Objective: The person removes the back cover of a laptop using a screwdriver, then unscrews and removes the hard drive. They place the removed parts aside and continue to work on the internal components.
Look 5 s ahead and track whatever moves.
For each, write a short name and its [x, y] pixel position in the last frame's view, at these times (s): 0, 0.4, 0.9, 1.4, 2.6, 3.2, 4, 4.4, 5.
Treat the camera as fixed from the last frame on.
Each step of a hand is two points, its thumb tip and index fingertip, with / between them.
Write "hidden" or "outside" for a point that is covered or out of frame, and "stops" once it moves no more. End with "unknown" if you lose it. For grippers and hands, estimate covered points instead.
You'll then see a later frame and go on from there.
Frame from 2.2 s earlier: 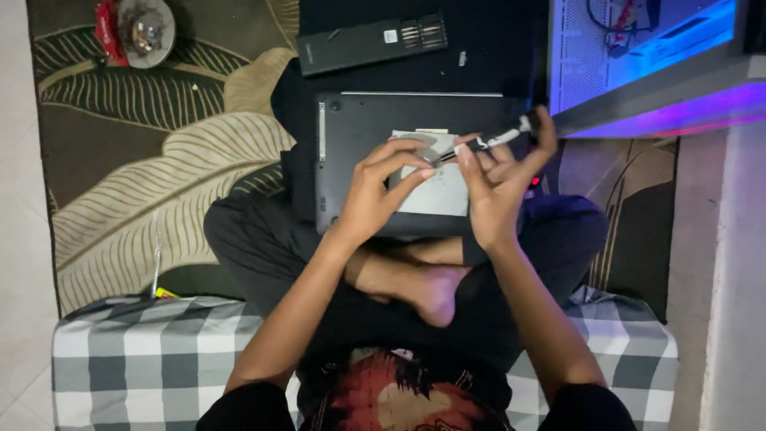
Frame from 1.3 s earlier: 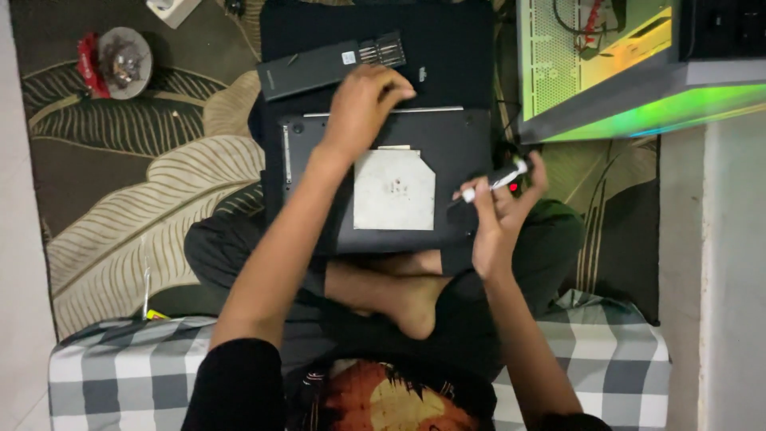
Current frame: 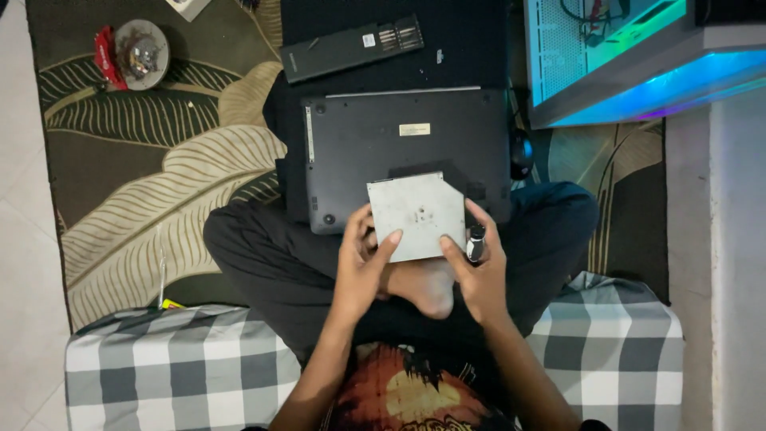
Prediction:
black and white screwdriver: [475, 245] [480, 248] [446, 236] [462, 256] [557, 36] [546, 158] [443, 167] stops
slim optical drive: [416, 217] [421, 226] [393, 265] [386, 252] [385, 203] [393, 148] [387, 120] stops
silver metal drive cover: [416, 217] [421, 226] [393, 266] [399, 277] [480, 36] [470, 39] stops
left hand: [397, 234]/[376, 204] [397, 240]/[394, 220] [358, 227]/[395, 228] [355, 227]/[383, 222] [399, 237]/[377, 184] [400, 167]/[370, 123] [375, 128]/[370, 105] [376, 130]/[371, 107] [369, 132]/[370, 110]
right hand: [444, 238]/[470, 199] [449, 241]/[452, 236] [413, 252]/[433, 206] [426, 272]/[435, 253] [532, 38]/[543, 38] [571, 139]/[536, 137] [431, 164]/[437, 153] [430, 166]/[437, 153] [419, 166]/[432, 154]

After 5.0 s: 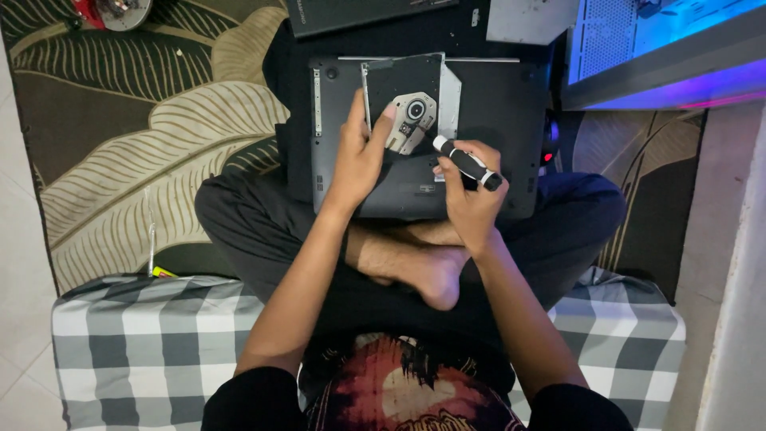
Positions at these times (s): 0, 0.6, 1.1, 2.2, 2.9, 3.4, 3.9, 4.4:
black and white screwdriver: [464, 162] [441, 175] [435, 178] [437, 177] [450, 169] [423, 190] [429, 188] [449, 170]
left hand: [388, 112]/[391, 86] [385, 104]/[395, 94] [385, 103]/[395, 107] [375, 101]/[392, 96] [376, 102]/[392, 99] [372, 101]/[390, 100] [373, 103]/[390, 101] [375, 102]/[391, 106]
right hand: [442, 156]/[457, 143] [413, 160]/[429, 161] [409, 164]/[426, 170] [412, 157]/[426, 166] [422, 147]/[440, 161] [395, 177]/[412, 185] [404, 163]/[416, 175] [421, 144]/[432, 163]

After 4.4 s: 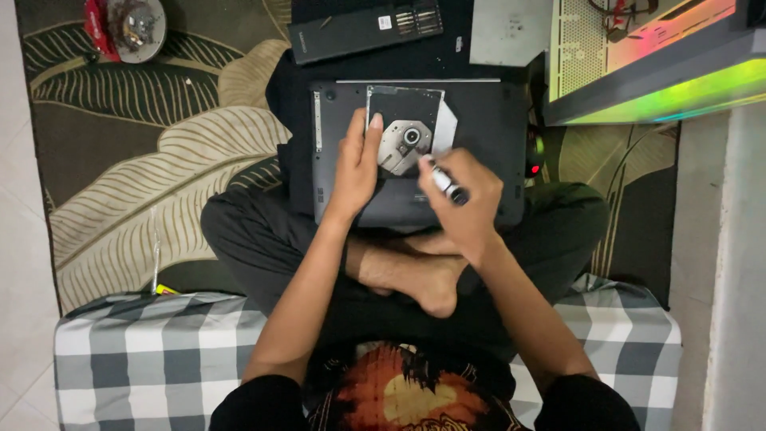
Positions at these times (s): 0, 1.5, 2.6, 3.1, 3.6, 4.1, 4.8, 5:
black and white screwdriver: [443, 180] [427, 193] [418, 204] [421, 200] [454, 177] [456, 178] [458, 188] [454, 174]
left hand: [373, 120]/[389, 124] [372, 120]/[389, 124] [372, 120]/[388, 122] [371, 121]/[387, 122] [370, 118]/[388, 121] [413, 138]/[391, 111] [380, 116]/[391, 114] [384, 116]/[393, 112]
right hand: [416, 156]/[427, 174] [404, 170]/[420, 182] [395, 183]/[413, 196] [394, 180]/[410, 191] [430, 160]/[446, 161] [436, 163]/[442, 152] [437, 167]/[440, 166] [434, 161]/[439, 153]

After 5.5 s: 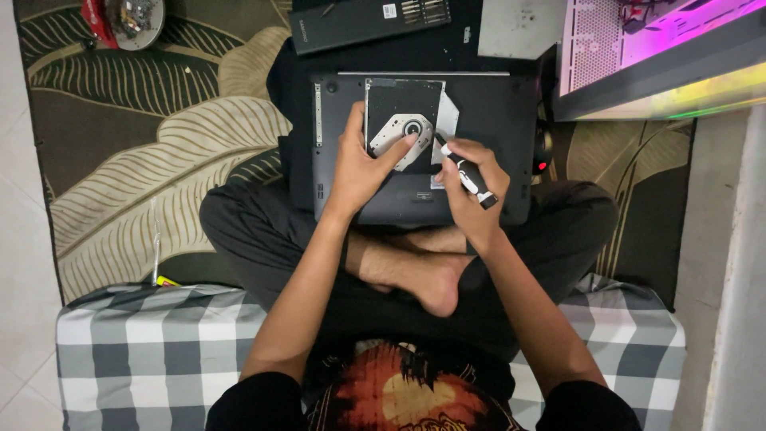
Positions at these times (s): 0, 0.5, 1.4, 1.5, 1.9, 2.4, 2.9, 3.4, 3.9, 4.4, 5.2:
right hand: [450, 158]/[451, 147] [434, 149]/[437, 136] [430, 146]/[431, 136] [431, 146]/[431, 136] [430, 147]/[431, 136] [428, 148]/[429, 137] [440, 141]/[435, 134] [434, 145]/[432, 135] [431, 146]/[431, 136] [430, 145]/[428, 137] [436, 142]/[432, 133]

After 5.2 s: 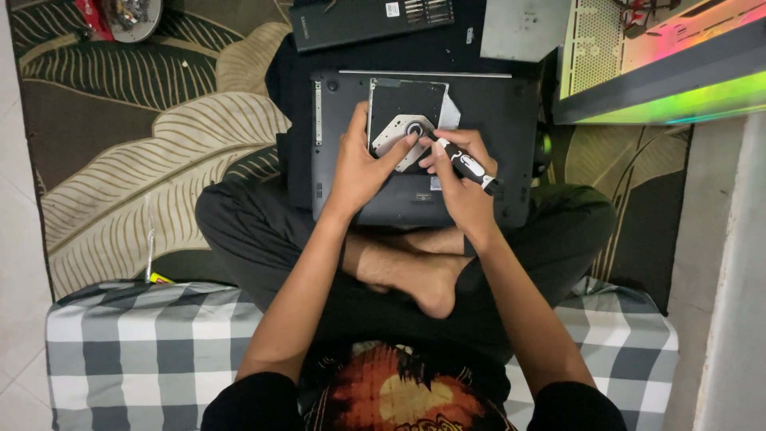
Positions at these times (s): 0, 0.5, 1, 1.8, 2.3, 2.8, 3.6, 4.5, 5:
black and white screwdriver: [467, 165] [465, 166] [468, 163] [467, 163] [499, 158] [491, 156] [599, 53] [568, 126] [501, 132]
silver metal drive cover: [523, 28] [523, 28] [523, 28] [523, 28] [523, 28] [523, 28] [523, 28] [482, 133] [428, 138]
left hand: [415, 135]/[391, 108] [416, 135]/[391, 108] [400, 125]/[389, 107] [414, 136]/[392, 110] [420, 136]/[393, 104] [392, 125]/[384, 108] [373, 110]/[383, 128] [381, 116]/[403, 102] [379, 119]/[403, 106]
right hand: [439, 143]/[435, 133] [437, 143]/[434, 133] [436, 146]/[430, 142] [441, 142]/[437, 134] [464, 139]/[453, 142] [475, 137]/[467, 124] [580, 27]/[607, 46] [529, 116]/[550, 123] [479, 102]/[499, 115]

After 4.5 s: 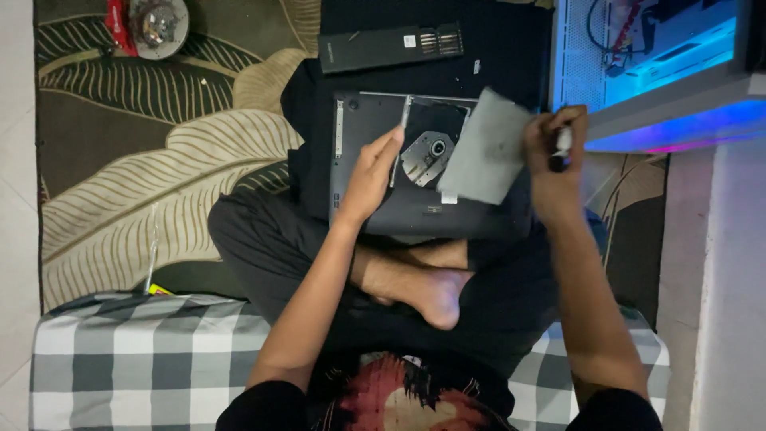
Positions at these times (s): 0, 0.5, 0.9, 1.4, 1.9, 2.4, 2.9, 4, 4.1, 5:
black and white screwdriver: [561, 145] [503, 149] [495, 147] [490, 149] [505, 165] [503, 176] [507, 176] [508, 175] [508, 176] [501, 182]
silver metal drive cover: [488, 147] [439, 151] [432, 153] [431, 153] [427, 148] [435, 150] [431, 150] [434, 155] [433, 156] [427, 147]
left hand: [396, 131]/[414, 121] [395, 134]/[414, 124] [399, 139]/[417, 124] [405, 141]/[415, 119] [399, 131]/[414, 116] [402, 149]/[413, 135] [400, 145]/[408, 132] [419, 169]/[412, 153] [419, 169]/[413, 153] [402, 137]/[399, 132]
right hand: [527, 136]/[546, 142] [483, 123]/[500, 135] [473, 125]/[490, 134] [469, 123]/[485, 133] [475, 140]/[499, 150] [477, 154]/[498, 161] [473, 157]/[498, 161] [466, 153]/[496, 158] [467, 155]/[497, 160] [470, 155]/[493, 171]

